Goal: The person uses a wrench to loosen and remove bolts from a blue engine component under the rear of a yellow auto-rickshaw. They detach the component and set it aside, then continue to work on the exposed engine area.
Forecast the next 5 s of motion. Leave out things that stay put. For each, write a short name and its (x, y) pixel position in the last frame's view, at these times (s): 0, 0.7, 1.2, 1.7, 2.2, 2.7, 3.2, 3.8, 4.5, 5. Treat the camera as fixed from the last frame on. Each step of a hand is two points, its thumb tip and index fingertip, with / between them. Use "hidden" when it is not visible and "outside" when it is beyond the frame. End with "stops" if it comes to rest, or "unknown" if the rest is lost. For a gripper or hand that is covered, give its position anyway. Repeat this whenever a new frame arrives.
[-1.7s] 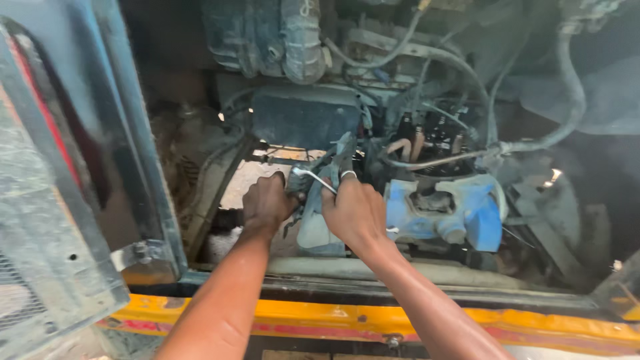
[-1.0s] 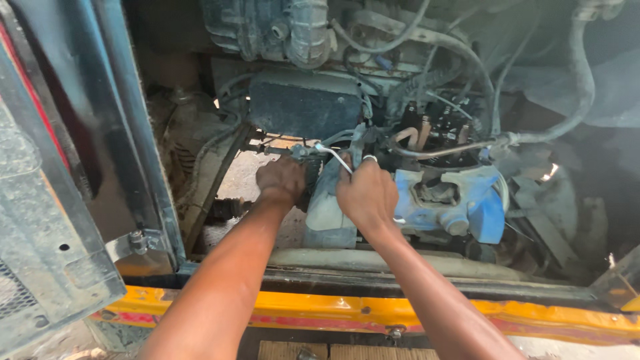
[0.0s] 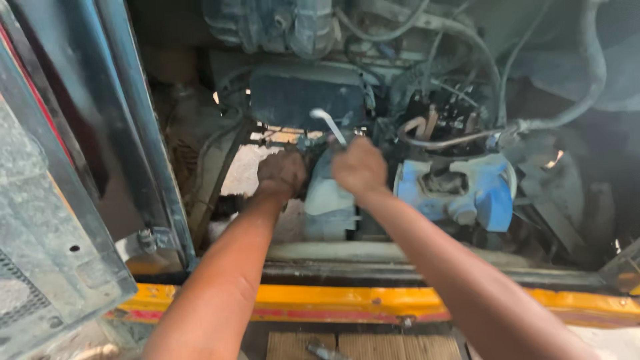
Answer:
silver ring wrench: (342, 142) (341, 161) (342, 146) (390, 183) (357, 207) (335, 171) (333, 162) (324, 165) (331, 163) (339, 173)
grey engine fan cover: (328, 195) (325, 190) (327, 193) (358, 193) (379, 149) stops
finned grey regulator: (305, 155) (301, 156) (308, 159) (310, 174) (307, 170) stops
left hand: (307, 157)/(291, 159) (308, 159)/(290, 171) (312, 164)/(292, 172) (308, 174)/(284, 185) (286, 223)/(276, 228) (302, 221)/(298, 226) (314, 240)/(312, 242) (319, 253)/(319, 252) (303, 241)/(301, 243) (290, 252)/(288, 252)
right hand: (329, 140)/(345, 149) (335, 168)/(349, 180) (329, 149)/(344, 162) (366, 195)/(398, 195) (364, 215)/(372, 211) (327, 179)/(326, 176) (317, 165)/(314, 165) (310, 165)/(308, 166) (317, 166)/(315, 164) (324, 174)/(338, 173)

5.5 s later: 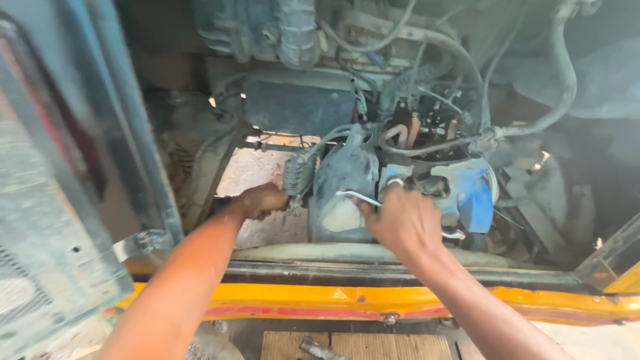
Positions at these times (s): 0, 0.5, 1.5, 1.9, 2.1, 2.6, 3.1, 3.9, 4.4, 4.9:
silver ring wrench: (385, 207) (363, 213) (348, 182) (335, 172) (351, 179) (341, 165) (324, 153) (321, 185) (326, 181) (333, 70)
grey engine fan cover: (343, 190) (333, 190) (319, 186) (312, 189) (320, 187) (310, 185) (296, 188) (299, 182) (299, 183) (292, 154)
finned grey regulator: (297, 175) (288, 177) (282, 165) (281, 165) (281, 165) (282, 160) (277, 162) (281, 161) (284, 158) hidden
left hand: (286, 204)/(280, 210) (290, 211)/(268, 180) (272, 197)/(273, 169) (272, 199)/(272, 165) (272, 200)/(272, 170) (270, 197)/(271, 162) (268, 197)/(271, 169) (271, 195)/(278, 164) (272, 191)/(277, 161) (278, 188)/(277, 165)
right hand: (356, 202)/(389, 205) (337, 209)/(368, 204) (337, 180)/(344, 191) (325, 171)/(333, 186) (335, 181)/(341, 191) (322, 170)/(328, 184) (313, 161)/(318, 167) (310, 193)/(324, 197) (315, 181)/(328, 184) (316, 73)/(326, 97)

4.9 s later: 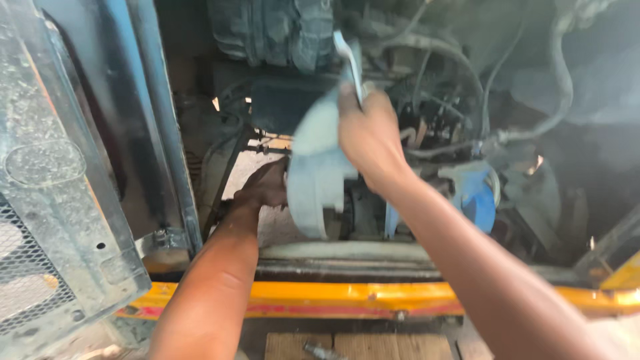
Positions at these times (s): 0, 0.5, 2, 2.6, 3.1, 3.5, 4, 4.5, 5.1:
silver ring wrench: (356, 82) (367, 72) (442, 137) (315, 280) outside outside (275, 357) (437, 347) (556, 339)
grey engine fan cover: (320, 160) (319, 157) (316, 262) outside outside outside outside hidden hidden
left hand: (290, 193)/(289, 171) (294, 195)/(289, 180) (196, 105)/(189, 147) (6, 180)/(80, 252) outside outside (261, 344)/(279, 342) outside outside
right hand: (341, 85)/(346, 107) (351, 69)/(343, 90) (407, 156)/(379, 163) outside/(290, 286) outside outside outside/(298, 354) outside outside

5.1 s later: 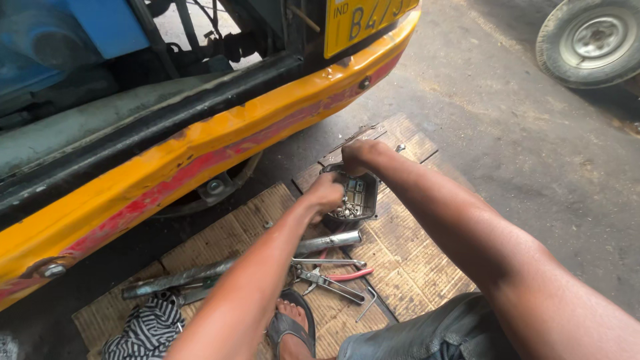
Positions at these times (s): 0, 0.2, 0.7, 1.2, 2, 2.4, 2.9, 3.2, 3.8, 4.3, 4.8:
silver ring wrench: (355, 138) (355, 144) hidden hidden (164, 32) (170, 10) outside outside outside outside outside
left hand: (336, 191)/(345, 182) (311, 202)/(322, 200) (236, 233)/(235, 223) (220, 243)/(219, 233) (79, 64)/(68, 22) outside outside outside outside outside outside
right hand: (347, 172)/(353, 166) (341, 178)/(345, 174) (305, 209)/(301, 206) (299, 226)/(298, 223) (167, 79)/(195, 76) outside/(180, 7) outside outside outside outside outside

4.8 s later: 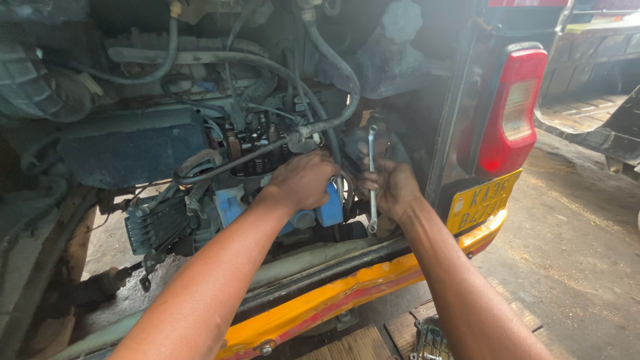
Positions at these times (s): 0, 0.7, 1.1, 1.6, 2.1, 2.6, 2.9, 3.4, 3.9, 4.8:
silver ring wrench: (372, 180) (361, 173) (354, 184) (368, 182) (364, 166) (355, 144) (364, 154) (349, 171) (350, 164) (349, 164)
left hand: (320, 194)/(330, 179) (323, 191)/(330, 174) (332, 186)/(331, 178) (324, 184)/(326, 177) (323, 182)/(327, 173) (321, 188)/(326, 175) (315, 189)/(324, 177) (319, 188)/(330, 168) (325, 187)/(328, 169) (318, 190)/(329, 164)
right hand: (376, 157)/(360, 148) (372, 169)/(362, 163) (352, 186)/(352, 185) (393, 166)/(391, 166) (381, 135)/(381, 130) (377, 89)/(377, 101) (366, 92)/(364, 103) (336, 175)/(349, 182) (340, 178)/(349, 178) (335, 183)/(349, 185)

